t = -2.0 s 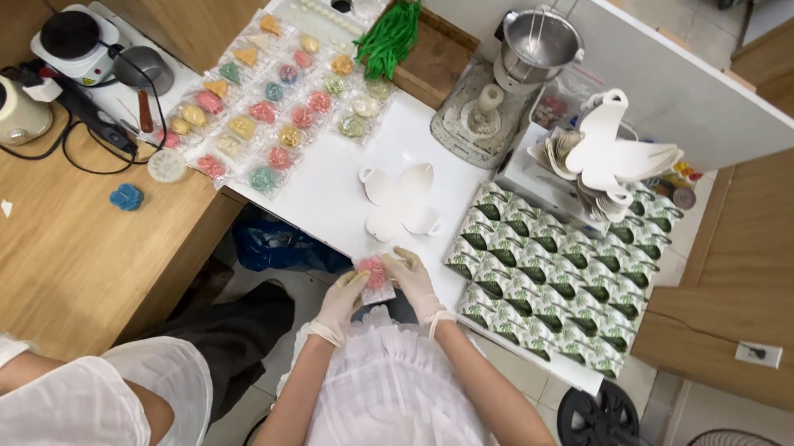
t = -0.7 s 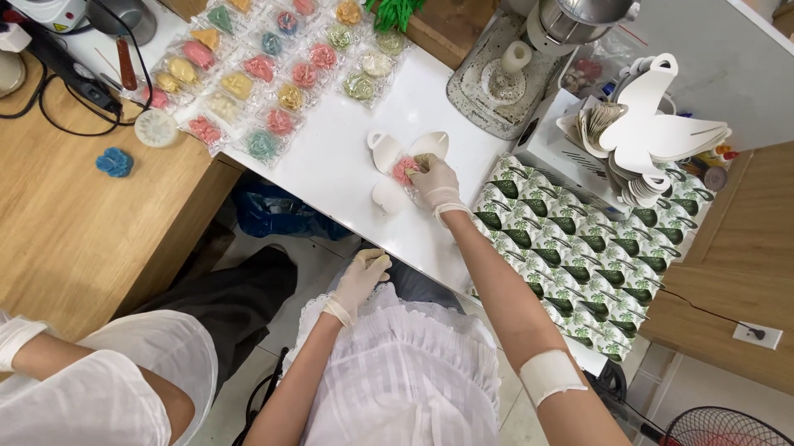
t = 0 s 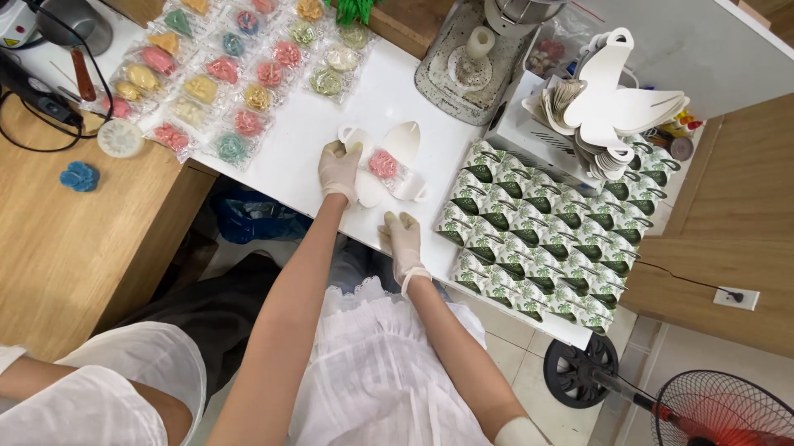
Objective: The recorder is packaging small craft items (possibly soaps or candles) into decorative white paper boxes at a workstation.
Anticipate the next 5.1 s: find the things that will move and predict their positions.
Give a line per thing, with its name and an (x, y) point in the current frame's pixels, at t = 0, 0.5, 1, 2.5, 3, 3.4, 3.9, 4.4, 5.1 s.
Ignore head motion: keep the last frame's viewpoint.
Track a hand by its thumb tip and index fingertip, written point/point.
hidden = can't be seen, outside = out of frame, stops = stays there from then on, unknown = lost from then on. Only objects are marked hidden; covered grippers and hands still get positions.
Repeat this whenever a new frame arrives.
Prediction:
pink soap in clear wrapper: (383, 165) (383, 165) (360, 218) hidden hidden hidden hidden hidden hidden
white folding paper box with green leaf print: (385, 166) (372, 193) (375, 207) (375, 211) (378, 221) (382, 219) (386, 219) (389, 213) (380, 214)
left hand: (360, 148)/(343, 141) (343, 201)/(341, 196) (367, 214)/(344, 186) (373, 221)/(381, 198) (372, 224)/(374, 221) (373, 221)/(379, 212) (384, 221)/(382, 214) (384, 216)/(384, 210) (341, 218)/(300, 193)
right hand: (388, 214)/(397, 215) (393, 193)/(407, 193) (380, 209)/(405, 202) (376, 218)/(383, 216) (387, 223)/(382, 218) (392, 220)/(388, 215) (391, 220)/(387, 214) (389, 220)/(391, 214) (385, 220)/(384, 215)

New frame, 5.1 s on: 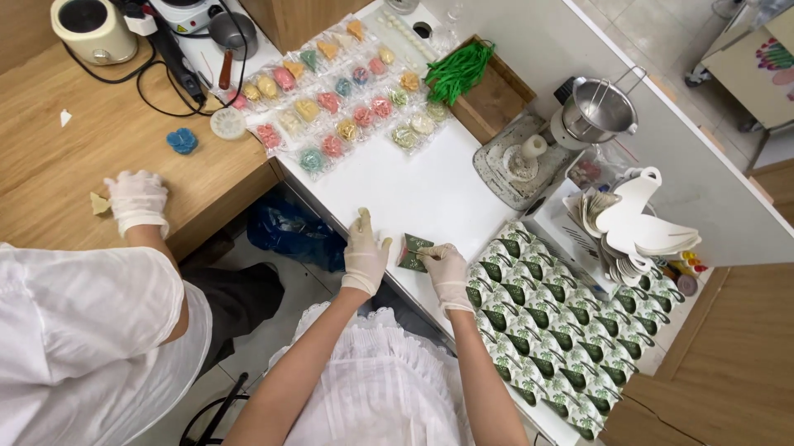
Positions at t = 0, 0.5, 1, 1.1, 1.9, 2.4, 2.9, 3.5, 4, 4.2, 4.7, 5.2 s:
white folding paper box with green leaf print: (416, 253) (416, 248) (417, 249) (418, 250) (420, 257) (414, 254) (418, 257) (417, 270) (417, 274) (415, 267) (432, 305) (450, 313)
left hand: (387, 241)/(362, 208) (410, 243)/(414, 236) (408, 252)/(414, 238) (412, 254)/(415, 239) (413, 260)/(417, 250) (401, 269)/(390, 246) (390, 253)/(391, 246) (416, 264)/(423, 259) (414, 272)/(422, 265) (412, 269)/(409, 245) (421, 303)/(421, 284) (442, 319)/(450, 294)
right hand: (422, 257)/(422, 252) (424, 250)/(427, 247) (427, 252)/(428, 246) (425, 252)/(428, 248) (431, 256)/(433, 252) (424, 246)/(426, 233) (433, 257)/(432, 252) (430, 269)/(428, 262) (427, 278)/(433, 279) (432, 269)/(439, 262) (447, 305)/(449, 301) (463, 313)/(468, 309)

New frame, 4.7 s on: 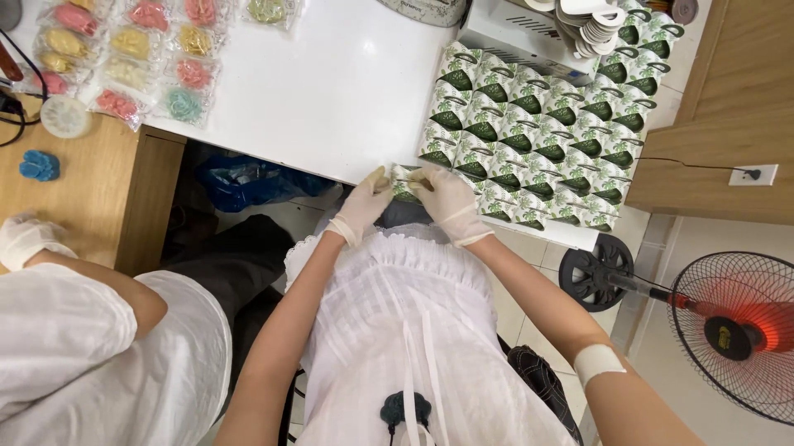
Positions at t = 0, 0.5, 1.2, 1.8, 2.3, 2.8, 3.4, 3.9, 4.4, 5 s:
white folding paper box with green leaf print: (406, 185) (426, 185) (423, 187) (423, 187) (423, 187) (423, 187) (423, 187) (423, 187) hidden hidden
white folding paper box with green leaf print: outside outside outside outside outside outside (334, 90) stops
left hand: (392, 191)/(383, 169) (418, 199)/(415, 168) (423, 197)/(407, 145) (407, 177)/(415, 171) (386, 166)/(394, 173) (382, 173)/(392, 172) (389, 180)/(391, 161) (242, 83)/(265, 88) (329, 96)/(338, 91) (362, 114)/(366, 104)
right hand: (412, 188)/(413, 181) (432, 188)/(436, 180) (551, 227)/(540, 230) (584, 115)/(620, 73) (579, 26)/(575, 6) outside (319, 224)/(306, 207) (401, 139)/(400, 117) (322, 218)/(336, 149) (360, 178)/(364, 180)

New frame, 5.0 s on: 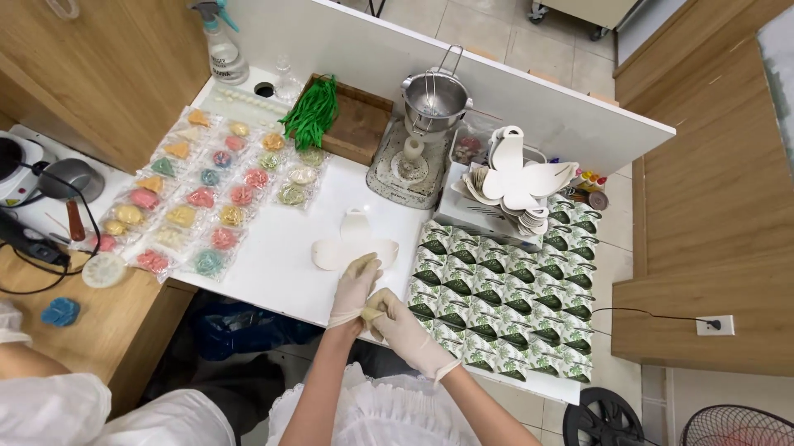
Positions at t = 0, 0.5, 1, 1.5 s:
left hand: (371, 264)/(374, 258) (363, 256)/(373, 249) (405, 250)/(391, 230) (438, 248)/(383, 178)
right hand: (367, 310)/(370, 312) (372, 277)/(376, 254) (404, 245)/(404, 234) (399, 235)/(393, 201)

